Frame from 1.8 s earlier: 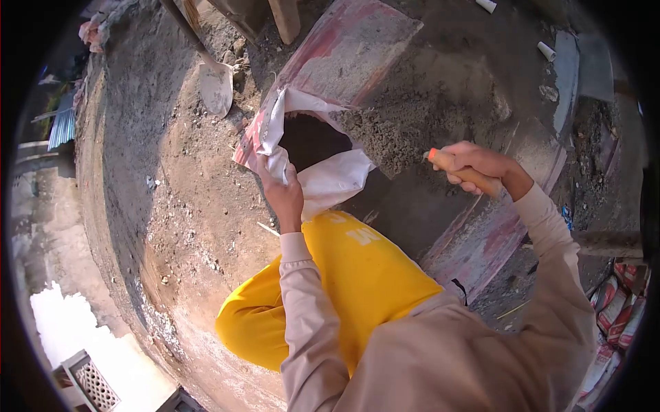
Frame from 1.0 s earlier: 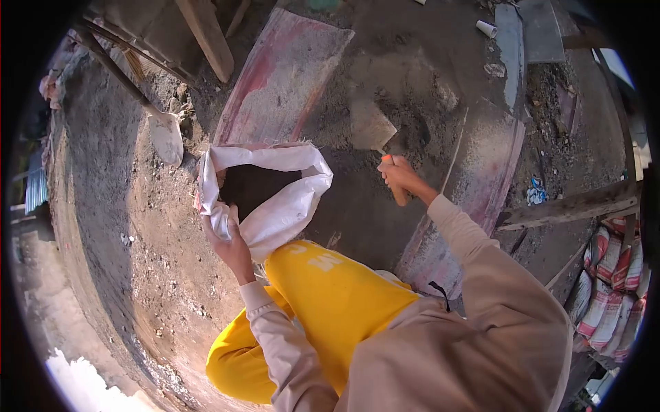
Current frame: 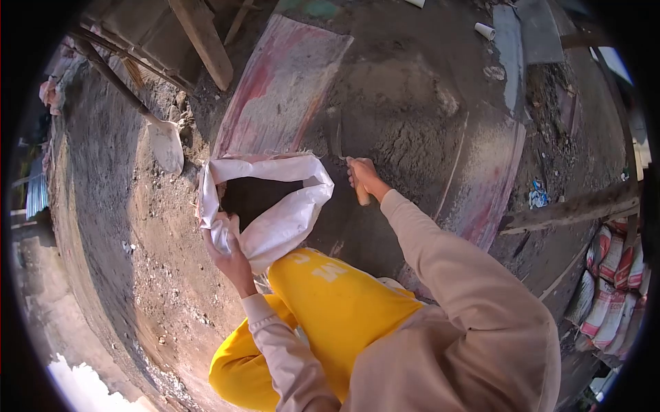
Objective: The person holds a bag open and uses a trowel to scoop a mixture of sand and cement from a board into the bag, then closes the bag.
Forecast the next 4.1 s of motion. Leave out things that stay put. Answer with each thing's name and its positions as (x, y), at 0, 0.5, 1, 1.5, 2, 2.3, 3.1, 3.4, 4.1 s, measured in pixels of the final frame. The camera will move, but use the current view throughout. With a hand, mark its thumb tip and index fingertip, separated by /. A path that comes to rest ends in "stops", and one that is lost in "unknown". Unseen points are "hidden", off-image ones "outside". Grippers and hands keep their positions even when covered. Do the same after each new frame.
trowel with wooden handle: (345, 158) (351, 141) (433, 164) (448, 161) (455, 189) (427, 190) (437, 173) (401, 179) (320, 229)
right hand: (347, 157)/(350, 166) (352, 144)/(354, 151) (434, 176)/(437, 176) (449, 179)/(454, 166) (447, 204)/(452, 202) (417, 198)/(421, 199) (442, 185)/(444, 185) (416, 190)/(416, 188) (336, 231)/(336, 237)

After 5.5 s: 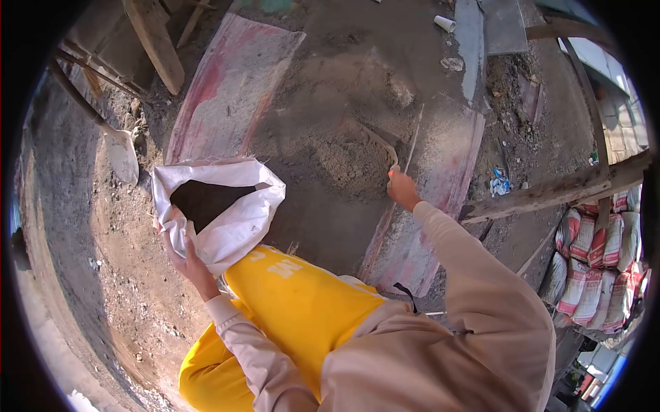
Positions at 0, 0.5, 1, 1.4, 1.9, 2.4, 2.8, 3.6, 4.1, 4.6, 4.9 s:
white woven cement bag: (217, 209) (216, 210) (218, 211) (208, 213) (191, 223) (200, 219) (213, 216) stops
trowel with wooden handle: (393, 163) (387, 199) (372, 184) (388, 170) (239, 208) (297, 199) (341, 228) (332, 206) (289, 194) (323, 224) (363, 216)
left hand: (185, 237)/(167, 230) (186, 236)/(168, 230) (188, 241)/(170, 234) (186, 240)/(164, 233) (189, 245)/(161, 235) (187, 247)/(161, 235) stops
right hand: (393, 183)/(398, 173) (376, 216)/(378, 215) (366, 194)/(370, 195) (392, 183)/(396, 181) (245, 205)/(249, 207) (310, 201)/(316, 208) (345, 236)/(351, 236) (332, 211)/(333, 217) (293, 197)/(294, 203) (327, 221)/(331, 228) (366, 221)/(370, 226)

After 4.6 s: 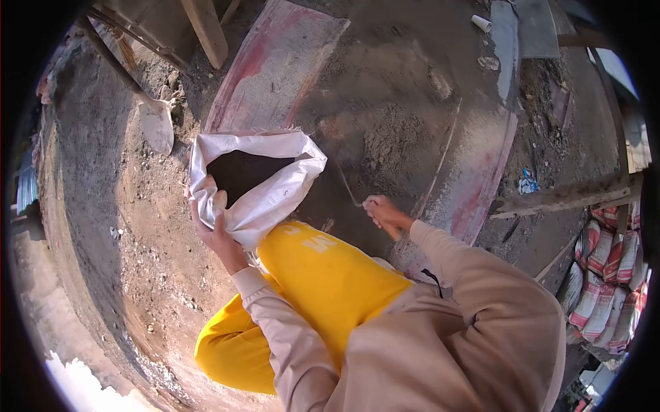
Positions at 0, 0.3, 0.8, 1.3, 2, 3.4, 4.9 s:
trowel with wooden handle: (361, 203) (400, 199) (406, 206) (426, 239) (404, 171) (297, 150) (341, 112)
right hand: (365, 200)/(368, 208) (403, 204)/(406, 210) (413, 211)/(417, 213) (423, 256)/(427, 249) (399, 175)/(401, 179) (310, 152)/(307, 147) (341, 106)/(341, 112)

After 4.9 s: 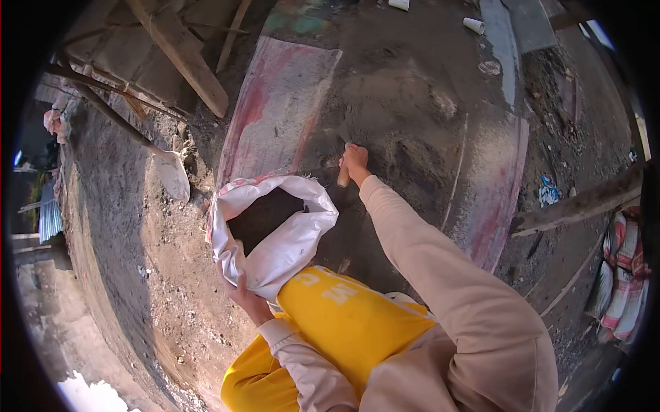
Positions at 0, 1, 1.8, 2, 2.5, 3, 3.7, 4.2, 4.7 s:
trowel with wooden handle: (345, 150) (450, 149) (446, 244) (427, 241) (413, 191) (441, 193) (414, 213) (420, 217) (387, 223)
left hand: (244, 274)/(225, 258) (244, 270)/(223, 254) (241, 267)/(220, 250) (240, 267)/(218, 251) (238, 269)/(218, 252) (237, 266)/(216, 252) (387, 213)/(375, 205) (385, 216)/(380, 215) (231, 281)/(217, 289)
right hand: (345, 145)/(345, 151) (451, 168)/(456, 159) (437, 259)/(443, 254) (416, 253)/(416, 254) (408, 199)/(410, 202) (447, 206)/(446, 206) (425, 230)/(421, 228) (429, 236)/(426, 232) (403, 237)/(398, 234)

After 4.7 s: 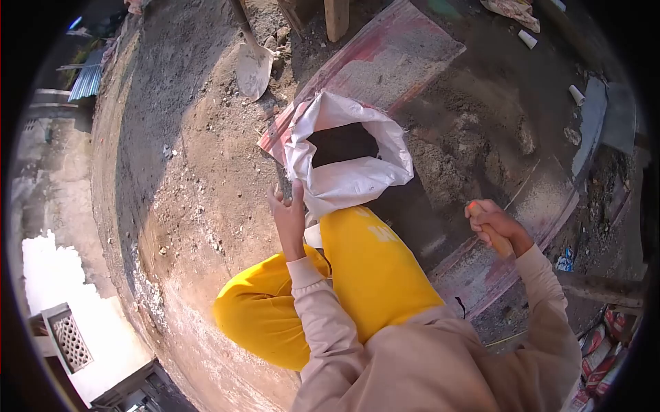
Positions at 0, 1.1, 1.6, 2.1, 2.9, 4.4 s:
white woven cement bag: (343, 150) (359, 154) (330, 138) (335, 150) stops
trowel with wooden handle: (466, 202) (444, 202) (496, 246) (484, 214) (486, 201) (417, 162)
left hand: (295, 184)/(267, 189) (353, 126)/(348, 85) (323, 85)/(319, 69) (295, 196)/(299, 157) (265, 217)/(257, 190) unknown
right hand: (475, 220)/(470, 216) (450, 241)/(447, 230) (487, 248)/(485, 251) (472, 216)/(476, 220) (480, 219)/(485, 210) (431, 180)/(429, 182)

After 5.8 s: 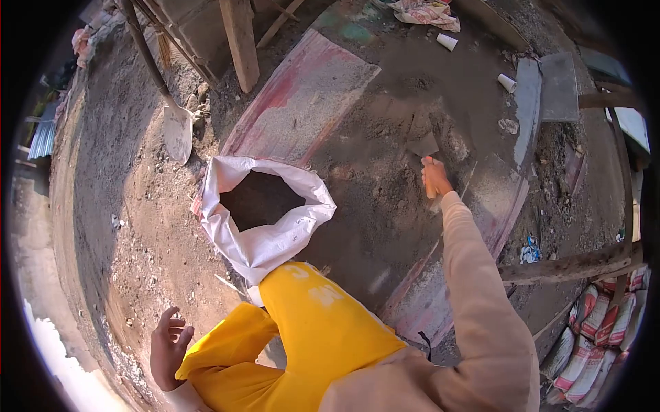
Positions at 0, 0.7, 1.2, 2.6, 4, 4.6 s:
white woven cement bag: (264, 214) (264, 214) (255, 208) (238, 226) (226, 221) (254, 221)
trowel with wooden handle: (426, 157) (324, 203) (266, 206) outside (301, 279) (319, 260)
left hand: (190, 333)/(177, 311) (209, 301)/(197, 268) (245, 279)/(249, 263) (234, 296)/(227, 286) (168, 154)/(165, 157) (186, 173)/(180, 171)
right hand: (424, 161)/(423, 166) (347, 227)/(349, 210) (282, 229)/(277, 202) outside (248, 282)/(263, 283) (284, 268)/(297, 275)

